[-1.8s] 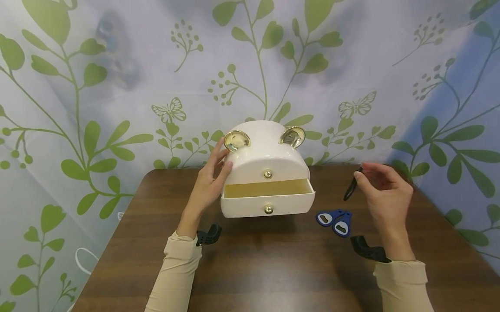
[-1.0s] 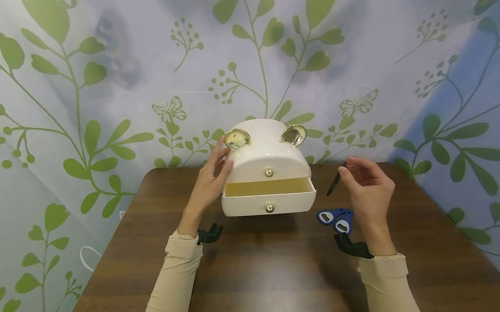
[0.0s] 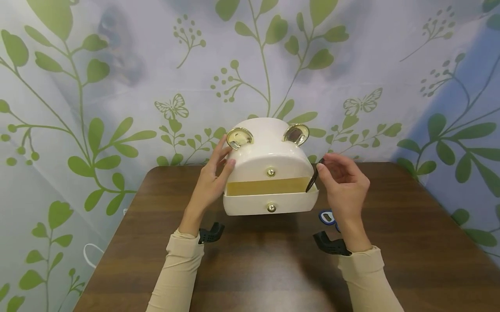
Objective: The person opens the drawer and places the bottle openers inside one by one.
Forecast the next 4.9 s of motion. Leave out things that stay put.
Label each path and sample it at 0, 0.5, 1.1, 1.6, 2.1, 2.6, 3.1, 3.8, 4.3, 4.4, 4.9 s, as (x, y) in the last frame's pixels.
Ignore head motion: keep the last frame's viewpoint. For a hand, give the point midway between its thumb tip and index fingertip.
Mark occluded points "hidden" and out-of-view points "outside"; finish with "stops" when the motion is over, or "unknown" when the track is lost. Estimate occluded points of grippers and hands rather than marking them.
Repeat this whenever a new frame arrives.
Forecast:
black bottle opener: (313, 178) (293, 180) (269, 194) stops
right hand: (327, 160) (299, 175) (292, 180) (290, 183) (284, 192) (278, 201) (278, 208) (278, 214) (278, 213) (278, 212) (277, 204)

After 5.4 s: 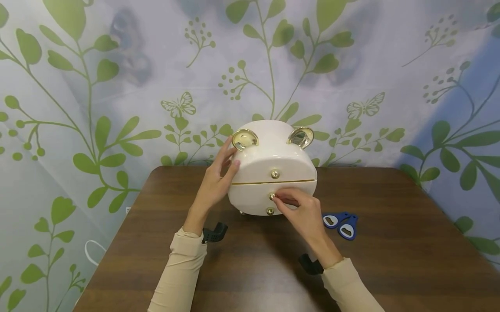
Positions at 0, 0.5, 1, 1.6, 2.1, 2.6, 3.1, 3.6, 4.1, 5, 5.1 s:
right hand: (278, 198) (277, 197) (278, 201) (276, 211) (275, 214) (275, 214) (274, 213) (274, 214) (274, 214) (276, 207) (277, 207)

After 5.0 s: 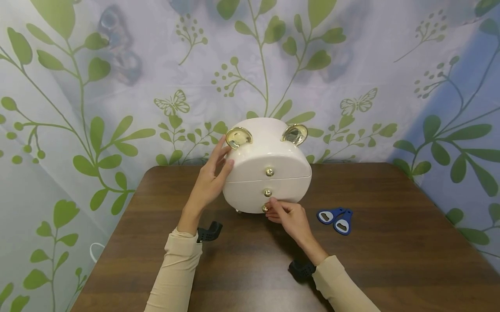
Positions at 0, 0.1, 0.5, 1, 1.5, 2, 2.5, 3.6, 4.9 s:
right hand: (271, 204) (272, 203) (272, 202) (272, 202) (267, 210) (268, 211) (268, 214) (270, 223) (304, 212)

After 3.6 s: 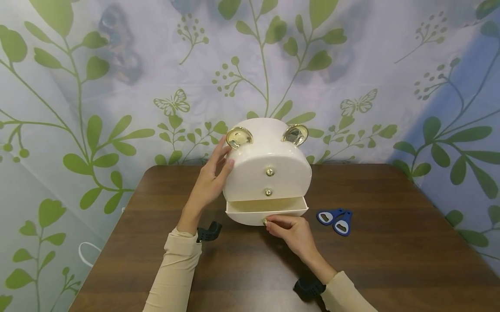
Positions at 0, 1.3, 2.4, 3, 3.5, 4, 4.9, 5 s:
blue bottle opener: (329, 216) (329, 216) (329, 216) (330, 217) (329, 218) (328, 217) (323, 203) (319, 202)
right hand: (270, 223) (304, 212) (328, 211) (329, 216) (328, 218) (325, 217) (320, 203) (317, 203)

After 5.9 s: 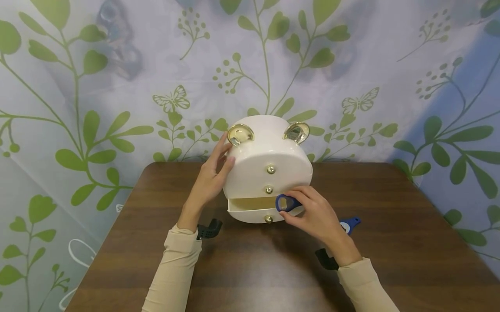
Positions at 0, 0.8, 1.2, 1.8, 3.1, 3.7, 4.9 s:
blue bottle opener: (287, 203) (281, 204) (275, 206) (255, 205) stops
right hand: (287, 206) (280, 207) (279, 208) (284, 207) (320, 207) (336, 212) (342, 223)

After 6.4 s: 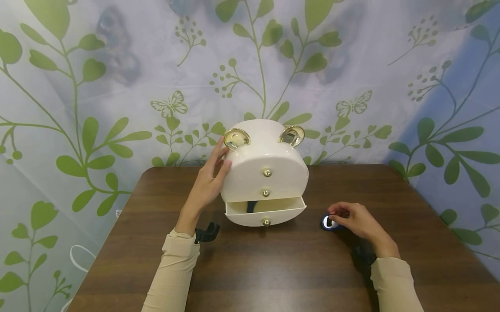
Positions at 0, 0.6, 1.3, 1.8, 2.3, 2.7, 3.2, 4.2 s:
blue bottle opener: (332, 222) (327, 213) (318, 204) (299, 202) (288, 205) (279, 206) (264, 210) (256, 211)
right hand: (334, 217) (329, 210) (323, 201) (305, 202) (290, 205) (281, 206) (272, 209) (271, 216)

